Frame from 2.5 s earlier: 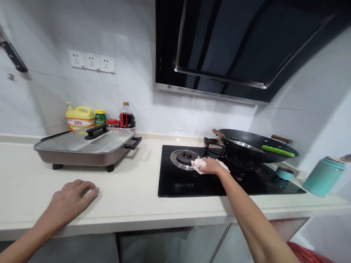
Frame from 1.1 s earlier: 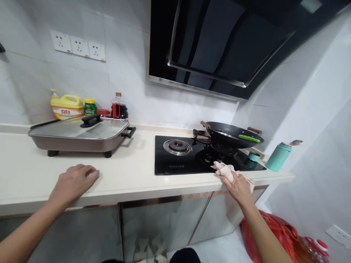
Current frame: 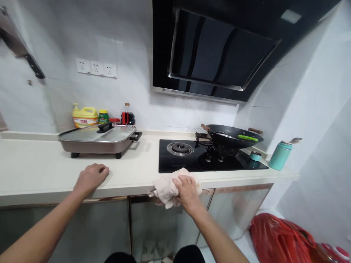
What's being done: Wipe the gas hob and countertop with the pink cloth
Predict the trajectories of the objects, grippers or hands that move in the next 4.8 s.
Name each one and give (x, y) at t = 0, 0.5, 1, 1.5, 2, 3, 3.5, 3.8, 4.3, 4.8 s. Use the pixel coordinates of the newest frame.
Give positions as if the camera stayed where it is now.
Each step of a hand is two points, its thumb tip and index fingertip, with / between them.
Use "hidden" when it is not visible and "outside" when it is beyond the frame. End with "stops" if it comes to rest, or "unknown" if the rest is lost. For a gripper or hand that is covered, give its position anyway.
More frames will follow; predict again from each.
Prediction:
pink cloth: (173, 188) (236, 183) (189, 186) (157, 193) (162, 192) (136, 193) (39, 206) (69, 201) (169, 190) (114, 197)
left hand: (109, 168)/(107, 171) (111, 168)/(107, 171) (112, 168)/(111, 169) (158, 205)/(169, 190) (170, 219)/(171, 184) (145, 202)/(148, 185) (56, 211)/(66, 189) (87, 206)/(92, 187) (180, 189)/(180, 184) (126, 205)/(129, 185)
right hand: (177, 194)/(173, 179) (238, 187)/(235, 175) (191, 191)/(189, 180) (161, 195)/(155, 181) (198, 169)/(198, 167) stops

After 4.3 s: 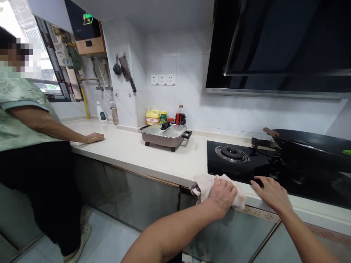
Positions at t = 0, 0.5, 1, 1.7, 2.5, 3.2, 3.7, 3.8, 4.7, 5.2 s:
pink cloth: (217, 191) (170, 179) (137, 169) (210, 188) (153, 172) (225, 190) (216, 197) (217, 196) (217, 190) (304, 214)
left hand: (230, 194)/(230, 188) (178, 190)/(181, 174) (143, 175)/(147, 164) (220, 197)/(221, 185) (161, 181)/(164, 168) (235, 193)/(235, 190) (233, 197)/(237, 189) (227, 199)/(234, 189) (195, 167)/(194, 170) (198, 170)/(195, 171)
right hand: (253, 182)/(254, 178) (254, 182)/(254, 178) (253, 182)/(253, 177) (252, 182)/(253, 177) (253, 181)/(253, 177) (253, 180)/(253, 177) (229, 198)/(236, 181) (224, 201)/(231, 182) (224, 194)/(220, 184) (307, 223)/(303, 203)

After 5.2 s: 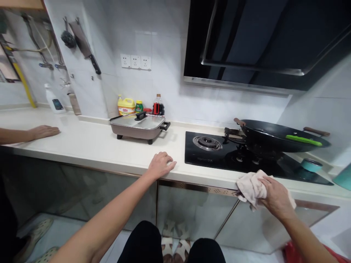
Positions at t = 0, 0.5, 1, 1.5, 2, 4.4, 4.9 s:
pink cloth: (259, 189) (190, 180) (226, 184) (269, 177) (247, 170) (200, 151) (187, 155)
right hand: (260, 196)/(259, 180) (193, 186)/(189, 171) (230, 192)/(226, 176) (274, 171)/(280, 166) (242, 170)/(243, 166) (199, 148)/(204, 150) (183, 155)/(186, 153)

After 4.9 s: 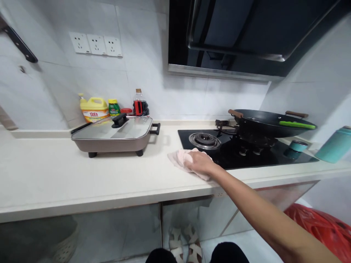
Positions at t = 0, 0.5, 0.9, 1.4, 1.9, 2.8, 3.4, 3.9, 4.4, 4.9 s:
pink cloth: (189, 161) (185, 147) (166, 154) (164, 175) (189, 150) (221, 146) (195, 168) (224, 159) (180, 169) (211, 170)
right hand: (186, 163)/(187, 158) (184, 142)/(187, 137) (158, 157)/(158, 149) (164, 179)/(157, 172) (182, 154)/(180, 147) (217, 143)/(222, 144) (197, 172)/(193, 166) (225, 156)/(224, 154) (176, 170)/(176, 164) (218, 172)/(215, 169)

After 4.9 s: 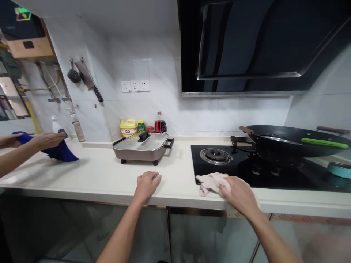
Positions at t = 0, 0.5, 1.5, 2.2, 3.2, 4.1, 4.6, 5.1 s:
pink cloth: (217, 184) (243, 184) (191, 184) (213, 178) (219, 175) (182, 176) (183, 180) (172, 166)
left hand: (160, 176)/(160, 176) (161, 176)/(160, 176) (171, 177)/(168, 178) (165, 174)/(164, 176) (243, 184)/(230, 168) (197, 178)/(194, 170) (196, 180)/(196, 173) (183, 165)/(181, 160)
right hand: (223, 186)/(222, 183) (238, 180)/(242, 181) (187, 184)/(190, 177) (224, 170)/(226, 165) (244, 179)/(242, 178) (241, 182)/(241, 178) stops

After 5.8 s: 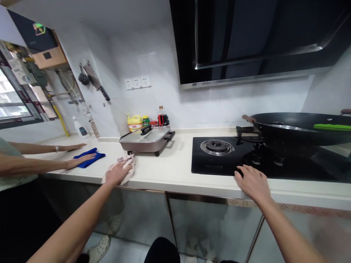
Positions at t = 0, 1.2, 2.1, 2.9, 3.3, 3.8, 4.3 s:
pink cloth: (122, 169) (195, 184) (164, 182) (219, 187) (199, 183) (222, 183) (293, 187)
left hand: (131, 165)/(129, 162) (198, 204)/(200, 189) (172, 195)/(170, 181) (220, 202)/(228, 190) (171, 169)/(172, 165) (170, 171)/(170, 169) (174, 172)/(172, 169)
right hand: (238, 172)/(238, 167) (240, 171)/(238, 170) (237, 170)/(237, 169) (222, 196)/(223, 179) (195, 195)/(195, 177) (227, 196)/(222, 180) (293, 192)/(284, 179)

